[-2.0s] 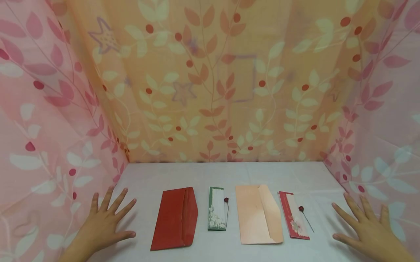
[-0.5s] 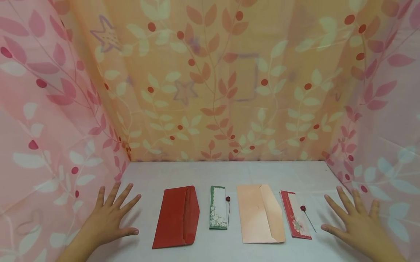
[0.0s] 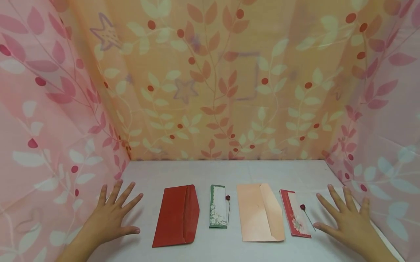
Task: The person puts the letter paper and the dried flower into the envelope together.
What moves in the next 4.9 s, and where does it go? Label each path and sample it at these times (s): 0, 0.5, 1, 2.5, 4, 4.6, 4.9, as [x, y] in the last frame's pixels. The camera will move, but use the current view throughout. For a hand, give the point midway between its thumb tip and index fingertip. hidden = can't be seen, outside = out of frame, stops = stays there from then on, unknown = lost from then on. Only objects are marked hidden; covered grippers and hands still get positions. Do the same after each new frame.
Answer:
left hand: [139, 215] [144, 214] [152, 213] [173, 209] [186, 214] [184, 215] [184, 216]
right hand: [317, 212] [307, 211] [296, 208] unknown

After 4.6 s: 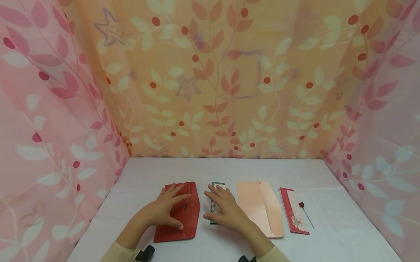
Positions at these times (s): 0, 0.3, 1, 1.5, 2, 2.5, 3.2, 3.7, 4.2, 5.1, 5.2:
left hand: [186, 212] [186, 213] [186, 215] [185, 219] stops
right hand: [203, 205] [197, 207] [190, 215] [188, 217] [189, 218] [196, 209] [215, 205] [218, 208] [222, 212] [219, 209] [219, 210]

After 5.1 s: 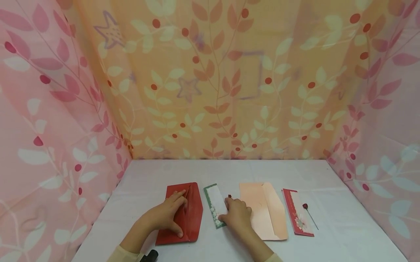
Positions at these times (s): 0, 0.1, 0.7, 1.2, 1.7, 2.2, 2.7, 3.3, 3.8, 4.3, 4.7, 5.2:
green-bordered folded letter paper: [217, 205] [217, 205] [216, 205] [217, 210] [218, 200] [208, 207] [203, 209] [197, 209] [195, 211] [196, 210] [193, 209] [190, 207]
right hand: [221, 212] [221, 212] [222, 212] [223, 213] [222, 199] [212, 206] [208, 209] [201, 212] [199, 212] [199, 205] [197, 206] [191, 208]

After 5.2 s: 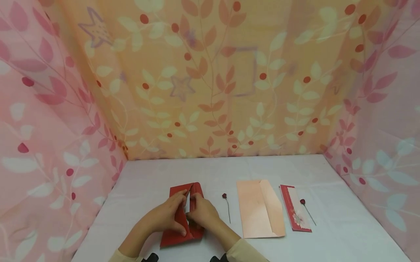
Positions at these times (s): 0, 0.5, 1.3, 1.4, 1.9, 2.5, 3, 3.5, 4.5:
dried red rose: [227, 203] [227, 203] [227, 203] [227, 203] [227, 203] [227, 203] [227, 205] [226, 205] [218, 203]
right hand: [188, 208] [185, 208] [191, 208] [194, 208] [209, 210] [224, 204] [226, 208] [227, 208] [216, 208]

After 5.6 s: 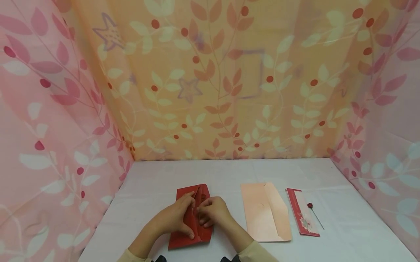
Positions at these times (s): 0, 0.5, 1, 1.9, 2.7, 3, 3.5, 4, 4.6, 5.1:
right hand: [196, 211] [193, 212] [192, 213] [193, 212] [192, 214] [190, 215] [193, 216] [200, 214] [209, 212] [218, 214]

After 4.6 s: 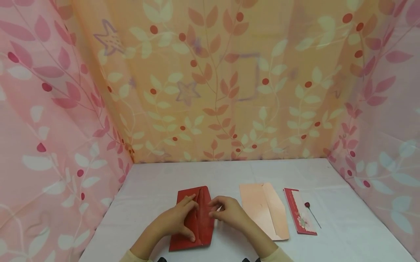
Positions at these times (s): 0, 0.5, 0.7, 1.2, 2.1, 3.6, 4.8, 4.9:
left hand: [198, 226] [200, 226] [200, 224] [201, 218] [230, 223] [269, 213] [271, 222] [270, 221]
right hand: [208, 212] [217, 214] [222, 215] [241, 217] [263, 210] [280, 213] [279, 218] [278, 218]

